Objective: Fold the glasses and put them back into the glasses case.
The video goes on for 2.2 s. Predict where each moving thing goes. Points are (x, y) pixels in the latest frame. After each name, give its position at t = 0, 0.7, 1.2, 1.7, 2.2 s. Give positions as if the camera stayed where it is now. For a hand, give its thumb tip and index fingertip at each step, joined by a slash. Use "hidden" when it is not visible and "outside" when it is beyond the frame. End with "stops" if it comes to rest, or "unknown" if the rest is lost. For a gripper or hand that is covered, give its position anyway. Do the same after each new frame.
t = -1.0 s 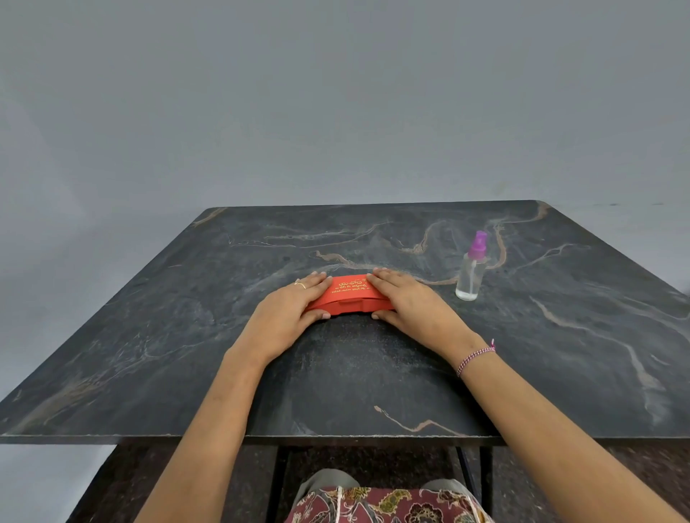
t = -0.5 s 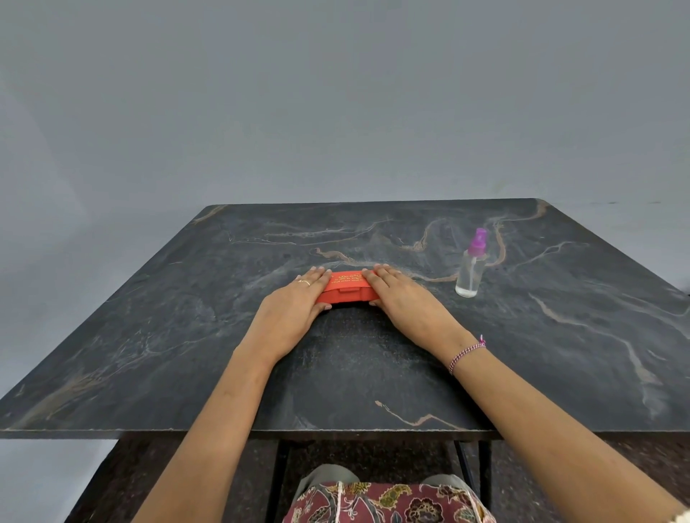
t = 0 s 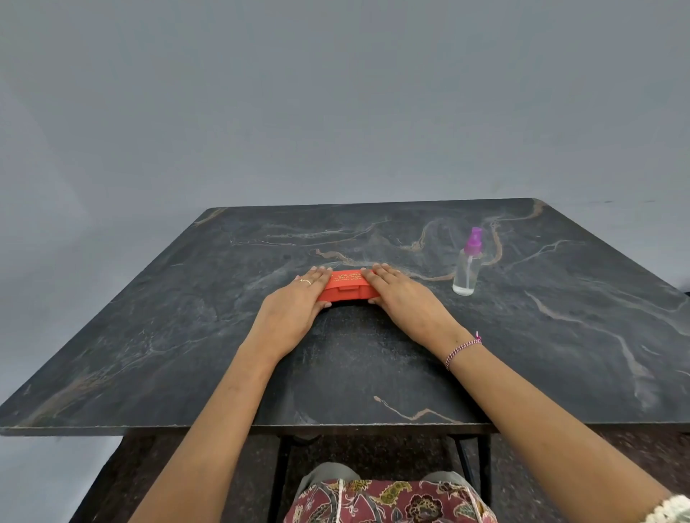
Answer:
clear spray bottle with purple cap: (469, 263) (469, 263) (469, 263) (468, 264) (443, 259)
left hand: (330, 292)/(331, 257) (345, 287)/(331, 252) (422, 253)/(404, 223) (463, 259)/(457, 244) (440, 252)/(435, 241)
right hand: (368, 293)/(363, 260) (366, 287)/(374, 254) (459, 233)/(459, 209) (473, 265)/(475, 245) (448, 259)/(450, 240)

